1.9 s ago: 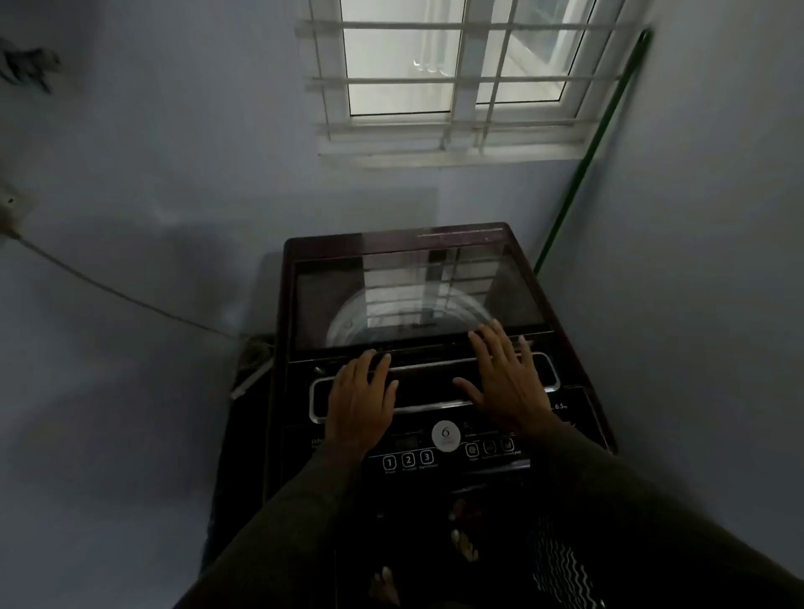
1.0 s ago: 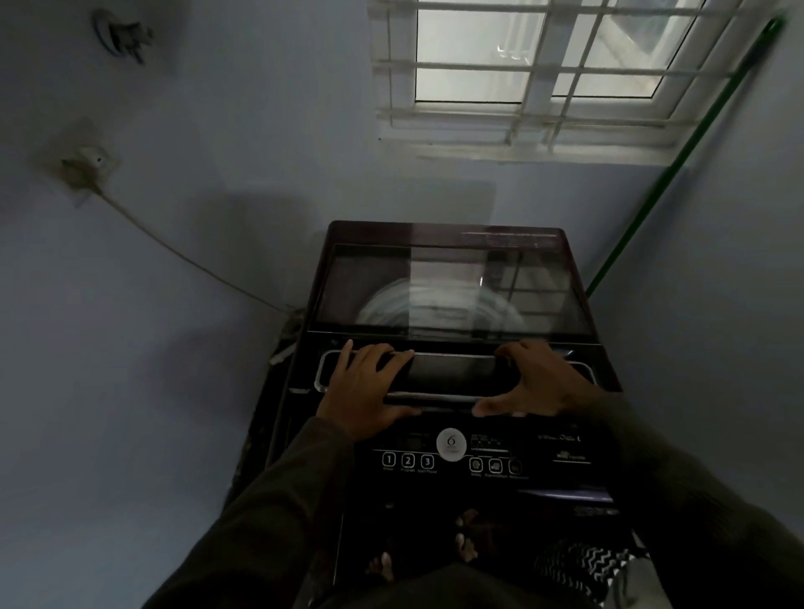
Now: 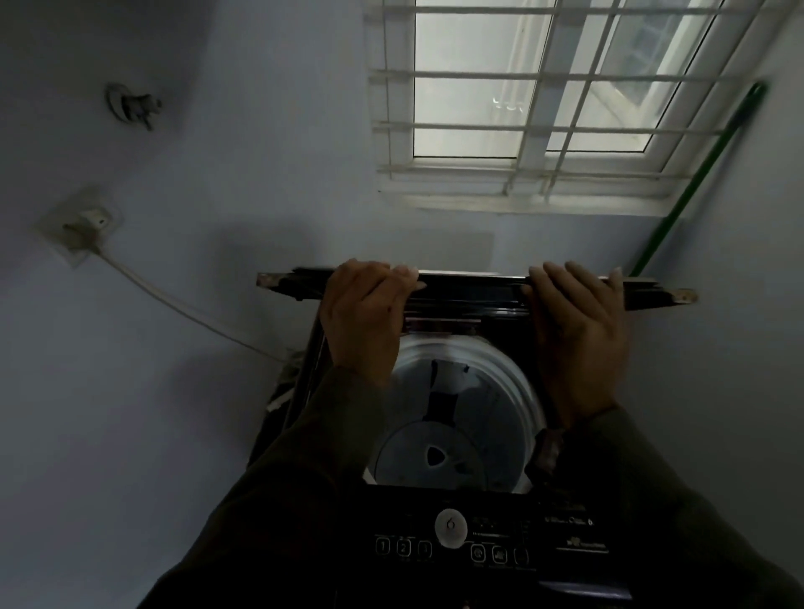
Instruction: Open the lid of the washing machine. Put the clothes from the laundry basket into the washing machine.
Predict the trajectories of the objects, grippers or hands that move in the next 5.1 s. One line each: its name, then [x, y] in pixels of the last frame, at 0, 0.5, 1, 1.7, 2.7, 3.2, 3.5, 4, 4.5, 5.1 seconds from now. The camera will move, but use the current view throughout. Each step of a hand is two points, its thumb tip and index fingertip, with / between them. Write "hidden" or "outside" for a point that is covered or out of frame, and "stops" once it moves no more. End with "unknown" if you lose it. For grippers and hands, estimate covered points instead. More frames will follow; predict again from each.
glass washing machine lid: [471, 291] [463, 251] [463, 233] [454, 230] stops
left hand: [405, 274]/[409, 278] [439, 224]/[414, 167] [455, 194]/[416, 126] [453, 169]/[418, 119] [527, 374]/[518, 338] outside outside outside outside outside
right hand: [533, 289]/[538, 270] [496, 209]/[536, 158] [476, 167]/[514, 118] [473, 152]/[502, 115] [529, 374]/[566, 343] outside outside outside outside outside

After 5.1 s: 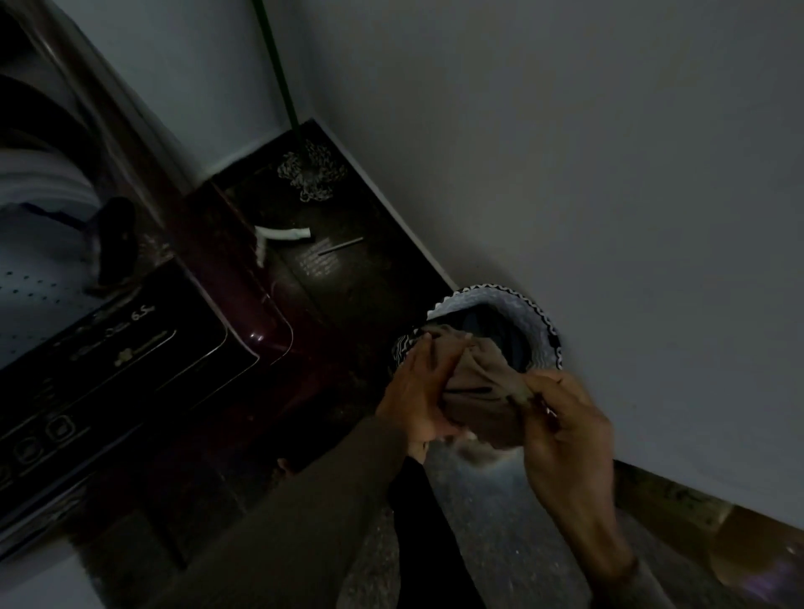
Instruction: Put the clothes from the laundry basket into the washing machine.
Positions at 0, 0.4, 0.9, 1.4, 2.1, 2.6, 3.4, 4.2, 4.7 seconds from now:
beige garment: [481, 387] [494, 343] [335, 272] outside outside [11, 326] [91, 362] [84, 362] [84, 362]
left hand: [470, 420]/[463, 333] [457, 330]/[460, 304] [297, 316]/[316, 236] outside outside outside outside outside [288, 227]/[284, 161]
right hand: [516, 395]/[495, 385] [555, 360]/[557, 322] [339, 313]/[330, 234] outside outside outside outside [18, 220]/[23, 132] [291, 261]/[348, 197]

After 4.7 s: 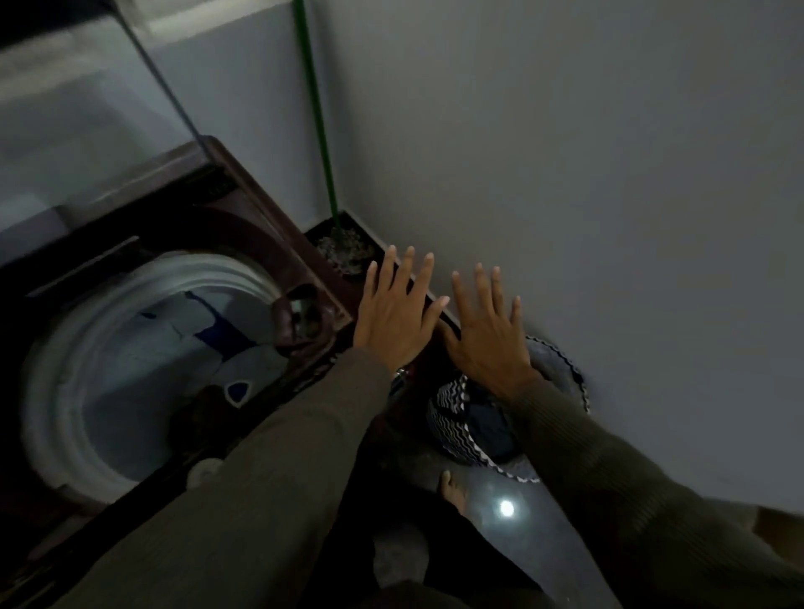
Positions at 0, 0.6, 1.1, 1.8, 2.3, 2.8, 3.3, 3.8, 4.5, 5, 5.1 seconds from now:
dark pinstriped garment: [492, 424] [492, 424] [488, 424] [500, 419] [508, 419] [542, 420] [592, 349] [512, 302] [266, 312] [115, 351] [116, 353]
left hand: [443, 296]/[425, 257] [534, 380]/[522, 363] [497, 402]/[471, 387] [500, 374]/[491, 392] [529, 405]/[519, 393] [567, 401]/[584, 388] [560, 311]/[519, 313] [509, 285]/[489, 277] [248, 310]/[224, 264] [104, 358]/[23, 259] [105, 367]/[19, 266]
right hand: [440, 317]/[461, 276] [518, 402]/[529, 390] [509, 407]/[532, 373] [526, 420]/[524, 403] [522, 434]/[519, 412] [556, 411]/[587, 364] [598, 351]/[637, 339] [536, 318]/[540, 285] [230, 314]/[233, 276] [79, 397]/[56, 220] [83, 401]/[53, 252]

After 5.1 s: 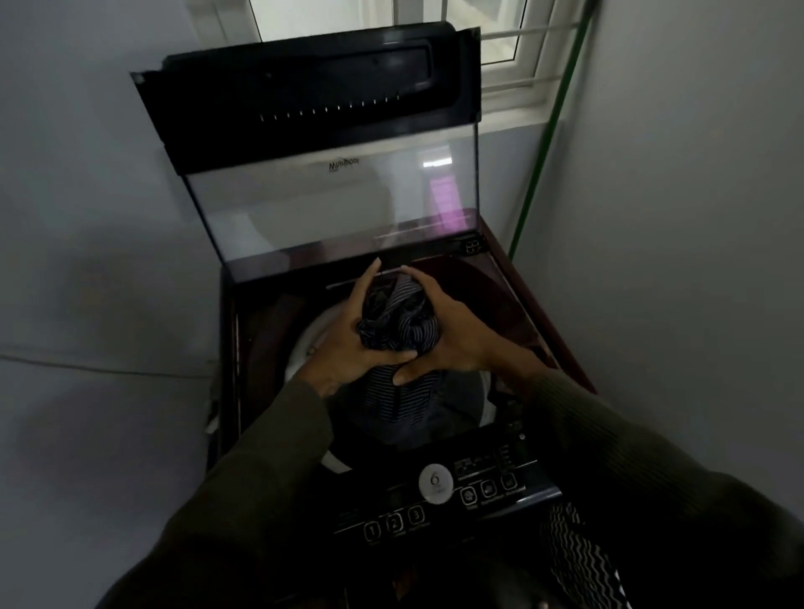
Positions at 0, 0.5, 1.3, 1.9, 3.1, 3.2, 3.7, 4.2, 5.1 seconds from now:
dark pinstriped garment: [402, 349] [401, 377] [421, 408] [431, 410] hidden hidden hidden hidden hidden
plain navy-black garment: [684, 551] [684, 551] [684, 551] [684, 551] [684, 551] [684, 551] [684, 551] [642, 554] [744, 579]
left hand: [411, 358]/[387, 271] [406, 389]/[397, 356] [431, 417]/[429, 400] [440, 364]/[434, 331] [757, 558]/[737, 517] [738, 563]/[725, 523] [671, 557]/[657, 528] [641, 552]/[625, 526] [728, 578]/[713, 531]
right hand: [396, 377]/[405, 267] [410, 393]/[401, 336] [437, 395]/[433, 394] [449, 369]/[454, 335] [747, 586]/[763, 570] [734, 596]/[762, 580] [668, 583]/[694, 565] [642, 560]/[656, 547] outside/[774, 607]

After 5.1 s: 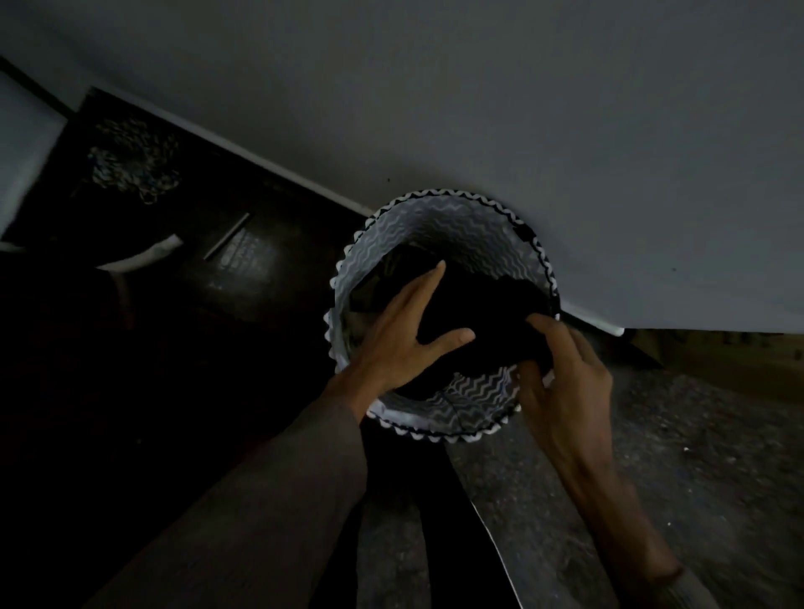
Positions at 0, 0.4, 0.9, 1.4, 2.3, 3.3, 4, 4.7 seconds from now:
plain navy-black garment: [477, 324] [536, 320] hidden hidden hidden hidden hidden hidden
left hand: [469, 327]/[442, 262] [555, 367]/[509, 218] unknown
right hand: [530, 361]/[526, 318] [596, 350]/[601, 284] unknown

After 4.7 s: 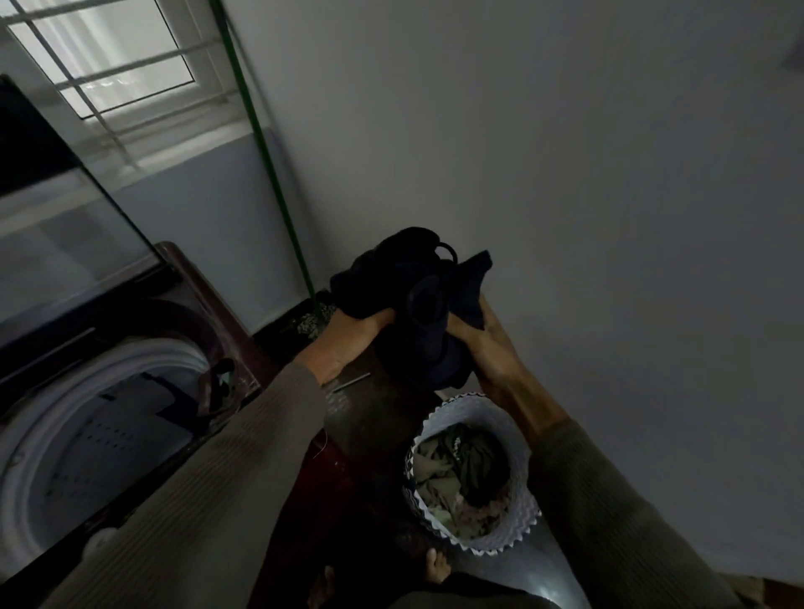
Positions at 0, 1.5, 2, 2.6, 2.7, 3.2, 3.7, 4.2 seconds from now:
plain navy-black garment: [412, 304] [64, 344] outside [89, 458] [104, 462] [148, 471] [126, 481] hidden
left hand: [398, 313]/[401, 296] [58, 363]/[124, 333] outside [97, 482]/[57, 428] [113, 486]/[80, 432] [149, 492]/[139, 447] [106, 442]/[109, 408] [201, 375]/[209, 337]
right hand: [434, 313]/[447, 281] [127, 380]/[185, 270] [36, 428]/[40, 300] [138, 452]/[104, 411] [148, 454]/[120, 417] [171, 460]/[170, 439] [131, 442]/[136, 399] [209, 383]/[236, 333]

